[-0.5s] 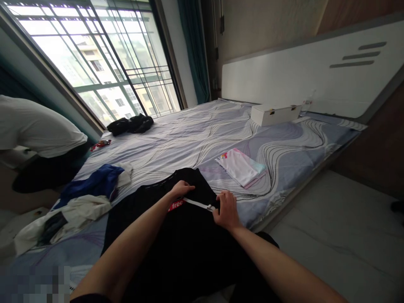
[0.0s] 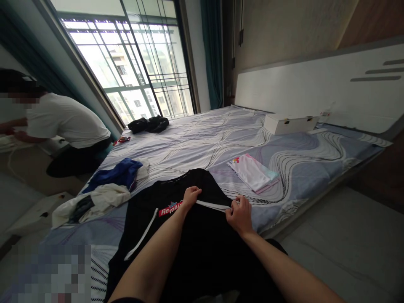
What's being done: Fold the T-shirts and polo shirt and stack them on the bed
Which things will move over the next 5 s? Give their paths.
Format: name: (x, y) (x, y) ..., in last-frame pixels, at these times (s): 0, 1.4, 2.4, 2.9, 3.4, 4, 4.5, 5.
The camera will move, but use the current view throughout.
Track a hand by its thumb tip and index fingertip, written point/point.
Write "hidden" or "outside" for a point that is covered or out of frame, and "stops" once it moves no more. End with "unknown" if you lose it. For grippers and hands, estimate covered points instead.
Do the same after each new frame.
black T-shirt with red logo: (186, 240) (182, 246) (182, 248) (180, 254) (179, 250) stops
left hand: (203, 189)/(199, 194) (201, 191)/(204, 189) (201, 193)/(203, 188) (166, 286)/(169, 259) (165, 283)/(169, 258) (165, 281)/(169, 257) (161, 284)/(169, 260) (113, 267)/(112, 268)
right hand: (231, 209)/(231, 210) (241, 202)/(236, 196) (235, 220)/(231, 205) (207, 204)/(198, 200) (195, 201)/(192, 202) (196, 200)/(194, 201) (187, 197)/(184, 194) (153, 214)/(157, 215)

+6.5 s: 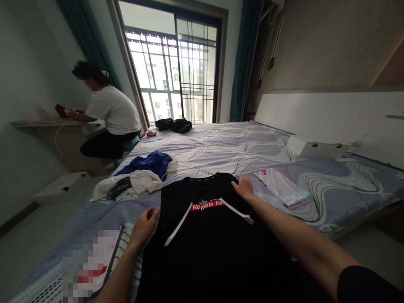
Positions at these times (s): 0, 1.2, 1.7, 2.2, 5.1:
black T-shirt with red logo: (211, 244) (207, 209) (209, 217) (216, 229) (214, 242)
left hand: (157, 211)/(155, 212) (173, 168)/(169, 169) (162, 184)/(162, 183) (159, 254)/(149, 246) unknown
right hand: (233, 183)/(235, 180) (222, 163)/(225, 163) (239, 175)/(236, 172) (265, 221)/(264, 218) (280, 193)/(278, 197)

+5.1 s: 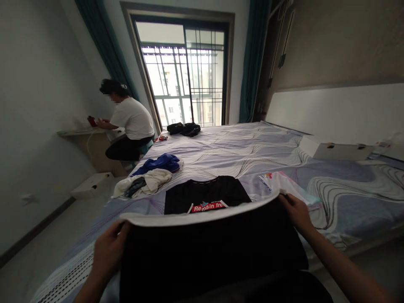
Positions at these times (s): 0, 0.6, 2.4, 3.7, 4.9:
black T-shirt with red logo: (211, 240) (208, 217) (207, 237) (209, 238) (210, 246)
right hand: (278, 197)/(277, 200) (247, 179)/(247, 183) (260, 237)/(262, 221) (259, 207)/(258, 195) (288, 236)/(285, 234)

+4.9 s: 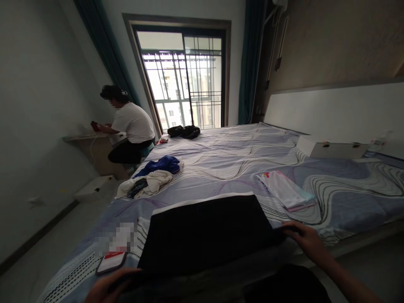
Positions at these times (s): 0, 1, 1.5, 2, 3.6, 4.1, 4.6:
black T-shirt with red logo: (208, 240) (205, 216) (205, 219) (202, 216) (203, 218) (204, 217) (206, 213)
left hand: (136, 263)/(141, 258) (163, 205)/(163, 208) (200, 221)/(200, 208) (181, 216)/(178, 205) (160, 222)/(158, 212) unknown
right hand: (282, 230)/(280, 229) (246, 191)/(250, 194) (214, 219)/(214, 204) (249, 203)/(254, 205) (225, 197)/(230, 189) (160, 256)/(162, 228) (171, 226)/(168, 216)

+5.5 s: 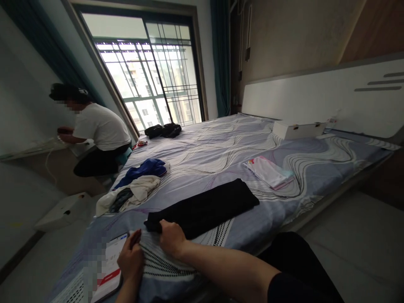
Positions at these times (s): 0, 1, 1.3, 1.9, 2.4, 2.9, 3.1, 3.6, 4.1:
black T-shirt with red logo: (205, 210) (233, 198) (233, 196) (231, 199) (215, 215) (219, 215) (215, 213) (214, 220) (213, 218)
left hand: (136, 241)/(139, 230) (221, 219)/(215, 201) (218, 214)/(217, 201) (212, 223)/(209, 205) (193, 243)/(199, 224) (212, 216)/(212, 204) (209, 218)/(209, 205) (191, 212)/(182, 205) (190, 212)/(183, 205)
right hand: (161, 231)/(159, 223) (253, 190)/(251, 192) (254, 187)/(251, 192) (248, 192)/(250, 191) (234, 203)/(235, 203) (232, 205)/(231, 193) (206, 213)/(204, 201) (215, 197)/(226, 185) (223, 205)/(225, 202)

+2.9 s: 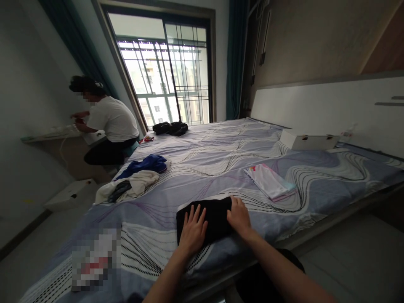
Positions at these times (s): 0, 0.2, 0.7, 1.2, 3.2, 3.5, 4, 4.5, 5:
black T-shirt with red logo: (210, 221) (206, 217) (204, 225) (204, 222) hidden (270, 176) (270, 180) (269, 179) (265, 182)
left hand: (203, 220)/(204, 207) (199, 221)/(202, 208) (183, 213)/(176, 205) (182, 213)/(176, 205) (183, 211)/(178, 203) (182, 213)/(179, 204) (263, 197)/(256, 186) (270, 202)/(261, 186) (272, 204)/(269, 187)
right hand: (225, 211)/(225, 199) (196, 216)/(197, 203) (209, 200)/(222, 190) (215, 210)/(218, 208) unknown

